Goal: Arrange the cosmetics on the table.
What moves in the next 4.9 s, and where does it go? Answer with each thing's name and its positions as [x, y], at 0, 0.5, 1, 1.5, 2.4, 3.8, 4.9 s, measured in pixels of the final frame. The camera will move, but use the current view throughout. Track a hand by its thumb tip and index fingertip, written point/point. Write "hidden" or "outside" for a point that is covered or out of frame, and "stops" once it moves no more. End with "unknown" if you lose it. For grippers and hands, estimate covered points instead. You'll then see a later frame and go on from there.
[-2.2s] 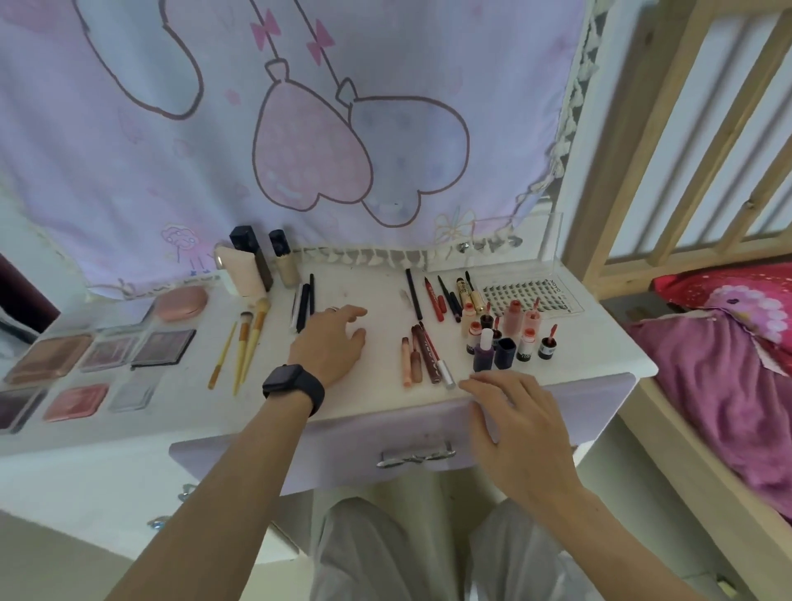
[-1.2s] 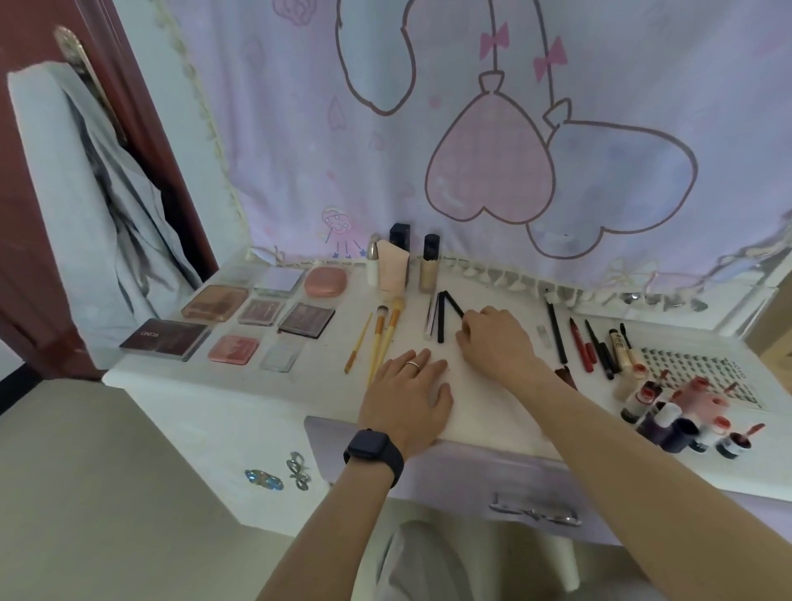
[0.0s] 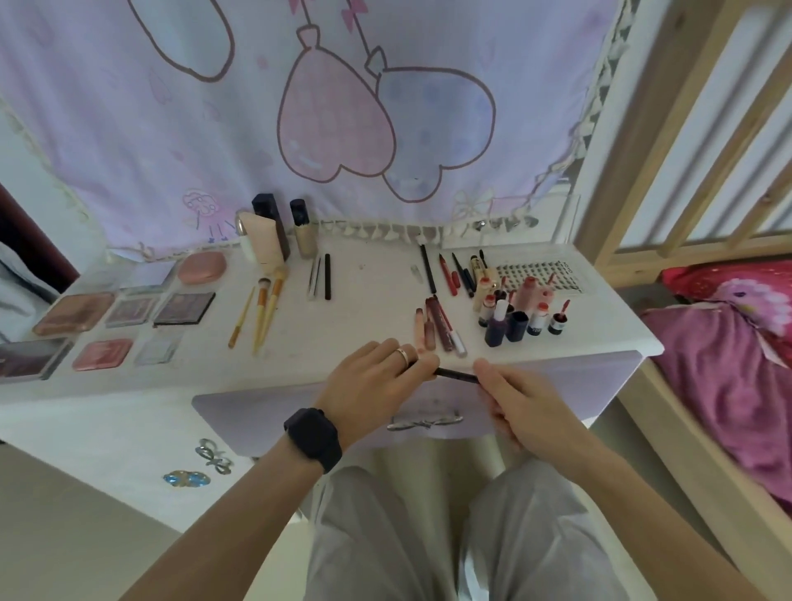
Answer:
thin black eyeliner pencil: [457, 375] [517, 353] [482, 285] [405, 248] [407, 260] [406, 267] [406, 267]
small black eyeliner cap: hidden [364, 357] [355, 301] [369, 281] [401, 274] stops
thicker black makeup pencil: [328, 276] [328, 276] [328, 276] [328, 276] [328, 276] [328, 276] [349, 275]
left hand: [412, 362]/[422, 359] [365, 352]/[361, 357] [351, 303]/[369, 292] [375, 275]/[367, 269] [395, 269]/[390, 267] [329, 283]/[319, 285] [310, 286]/[313, 287]
right hand: [475, 359]/[491, 409] [560, 352]/[563, 392] [492, 320]/[482, 332] [413, 263]/[419, 278] [406, 268]/[415, 271] [342, 359]/[350, 344] [353, 321]/[358, 308]

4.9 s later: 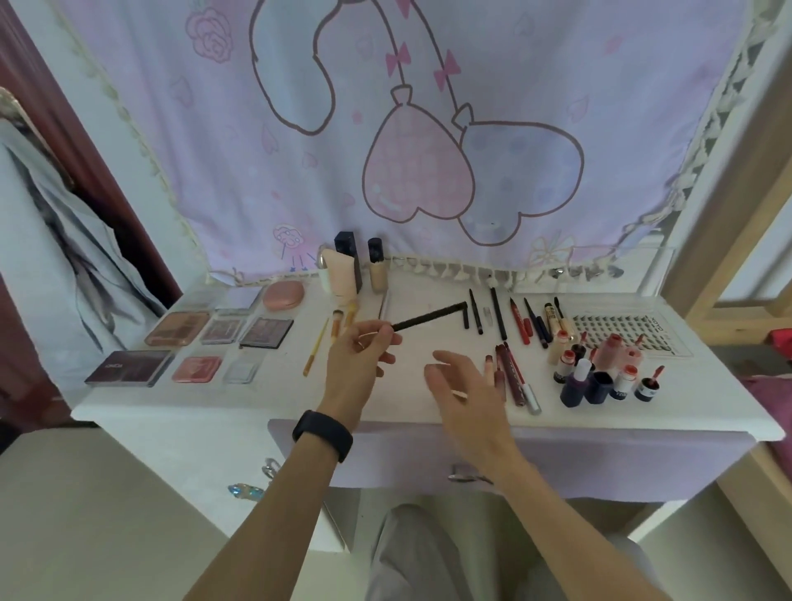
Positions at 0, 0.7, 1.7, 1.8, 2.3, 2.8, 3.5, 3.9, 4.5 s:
thicker black makeup pencil: [423, 318] [509, 425] [424, 311] [417, 305] [430, 308] [434, 313] [441, 312] stops
black pencil cap: hidden hidden [531, 402] [517, 384] [457, 304] [447, 316] stops
left hand: [386, 327]/[388, 328] [479, 404]/[464, 415] [419, 338]/[426, 348] [417, 329]/[421, 336] [432, 317]/[427, 322] [431, 308]/[431, 312] [429, 306]/[430, 307] [392, 307]/[378, 301] [381, 309]/[373, 325]
right hand: [426, 367]/[430, 352] [541, 402]/[567, 457] [544, 403]/[519, 397] [528, 383]/[506, 384] [459, 304]/[457, 299] [447, 304]/[456, 316] [457, 310]/[449, 304] [422, 356]/[416, 337] [398, 409]/[397, 380]

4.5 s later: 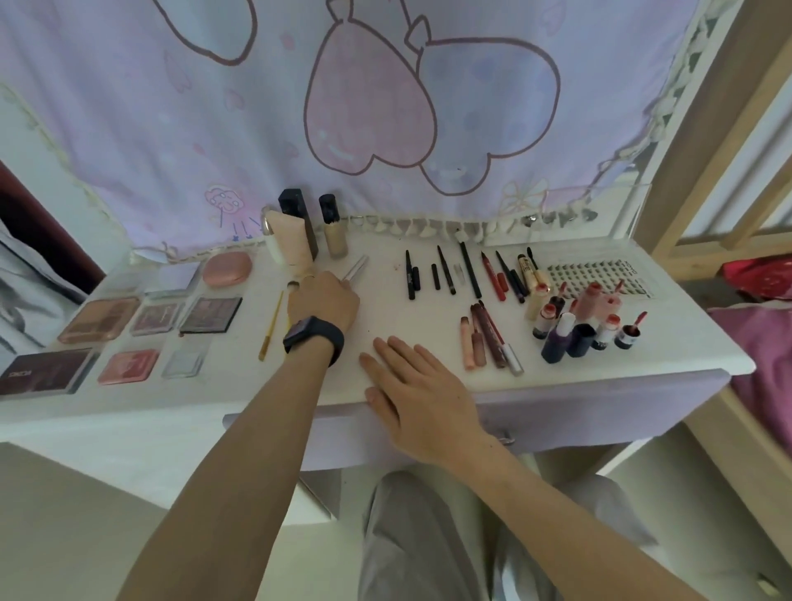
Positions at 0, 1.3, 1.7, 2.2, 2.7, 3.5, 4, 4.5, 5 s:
silver mascara tube: [354, 270] [453, 355] [457, 389] [389, 368] [390, 366] [390, 365] [391, 359] [386, 356] [351, 304]
mascara wand with silver handle: hidden [505, 405] [497, 392] [420, 369] [419, 366] [422, 364] [441, 356] [459, 346] [445, 296]
left hand: [342, 277]/[334, 295] [493, 368]/[502, 373] [479, 405]/[485, 371] [381, 336]/[364, 385] [381, 337]/[367, 383] [379, 338]/[370, 384] [375, 337]/[360, 380] [373, 334]/[358, 378] [341, 311]/[361, 329]
right hand: [371, 387]/[367, 354] [509, 386]/[503, 435] [502, 356]/[516, 417] [417, 368]/[426, 380] [424, 365]/[427, 363] [422, 365]/[421, 353] [450, 356]/[438, 348] [477, 350]/[463, 335] [463, 322]/[462, 314]

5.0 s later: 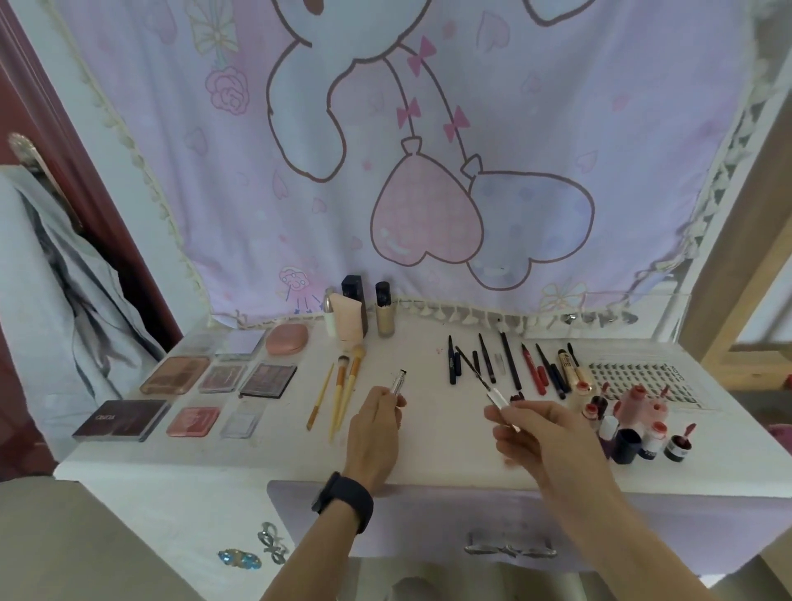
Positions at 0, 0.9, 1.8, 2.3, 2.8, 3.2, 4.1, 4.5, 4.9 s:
silver mascara tube: [397, 384] [408, 349] [424, 353] stops
mascara wand with silver handle: [488, 388] [425, 350] [432, 353] stops
beige concealer bottle: [385, 320] [385, 320] [385, 320] [385, 320] [385, 320] [385, 320] [387, 320] [389, 324] [426, 350]
black concealer cap with applicator: [384, 294] [384, 294] [384, 294] [384, 294] [384, 294] [384, 294] [389, 291] [383, 296] [411, 309]
left hand: [388, 390]/[404, 409] [418, 352]/[407, 368] [426, 354]/[421, 358] [423, 354]/[423, 356] [418, 357]/[419, 360] [399, 352]/[400, 350] [386, 289]/[390, 286] [387, 288]/[390, 285] [413, 296]/[426, 285]
right hand: [504, 415]/[503, 407] [428, 358]/[433, 350] [434, 356]/[438, 359] [438, 356]/[437, 359] [445, 363]/[436, 349] [419, 383]/[417, 362] [395, 428]/[400, 395] [397, 425]/[405, 388] [448, 358]/[425, 368]

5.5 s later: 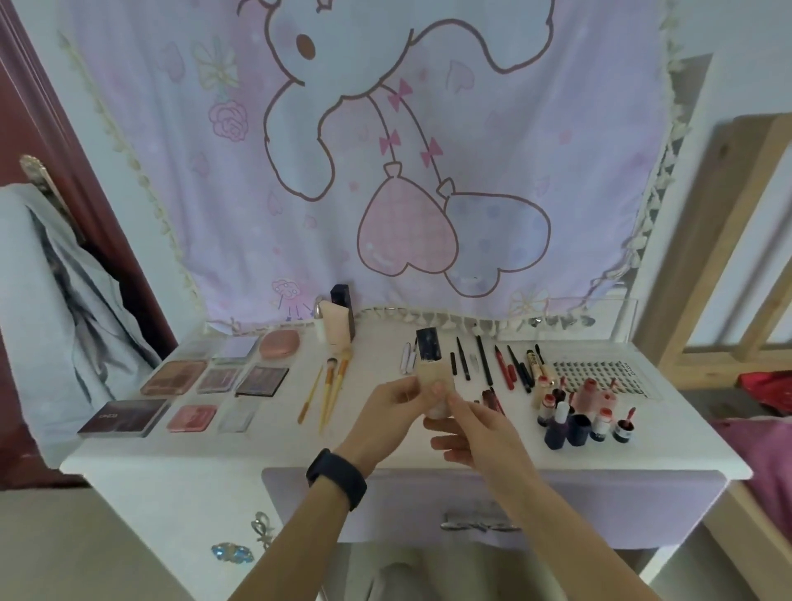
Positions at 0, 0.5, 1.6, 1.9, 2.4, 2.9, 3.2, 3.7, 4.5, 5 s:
beige concealer bottle: [434, 387] [449, 414] [447, 432] [442, 434] [420, 417] [393, 404] [372, 366] [375, 330] [375, 335] [373, 326]
black concealer cap with applicator: [428, 344] [472, 398] [477, 409] [480, 412] [452, 393] [453, 362] [454, 338] [415, 317] [395, 328] [394, 326]
left hand: [442, 381]/[449, 391] [457, 424]/[451, 401] [454, 421]/[444, 439] [452, 425]/[442, 433] [428, 412]/[425, 413] [406, 414]/[398, 395] [379, 365]/[376, 364] [381, 327]/[376, 328] [374, 340]/[362, 349] [374, 334]/[369, 339]
right hand: [448, 392]/[435, 407] [467, 361]/[506, 411] [485, 397]/[483, 403] [472, 387]/[488, 412] [454, 387]/[457, 391] [460, 364]/[439, 353] [457, 344]/[442, 333] [412, 320]/[417, 314] [391, 334]/[396, 331] [395, 334]/[399, 338]

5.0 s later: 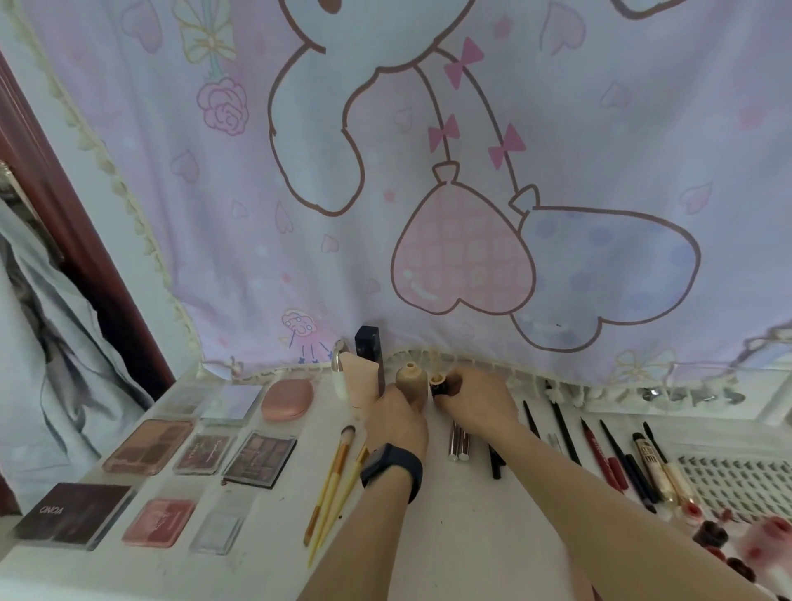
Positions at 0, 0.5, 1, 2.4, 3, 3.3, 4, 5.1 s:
peach cosmetic tube: [360, 380] [360, 380] [360, 380] [379, 384] [523, 583] outside outside [417, 440]
peach tube cap: hidden hidden hidden [427, 416] outside outside outside [446, 398]
left hand: [411, 395]/[404, 400] [418, 388]/[401, 380] [418, 401]/[401, 390] [347, 382]/[342, 376] outside/[526, 589] outside outside [410, 426]/[392, 422]
right hand: [441, 396]/[446, 402] [445, 386]/[448, 398] [451, 399]/[457, 399] [451, 509]/[452, 488] [579, 565]/outside outside outside [442, 391]/[443, 381]

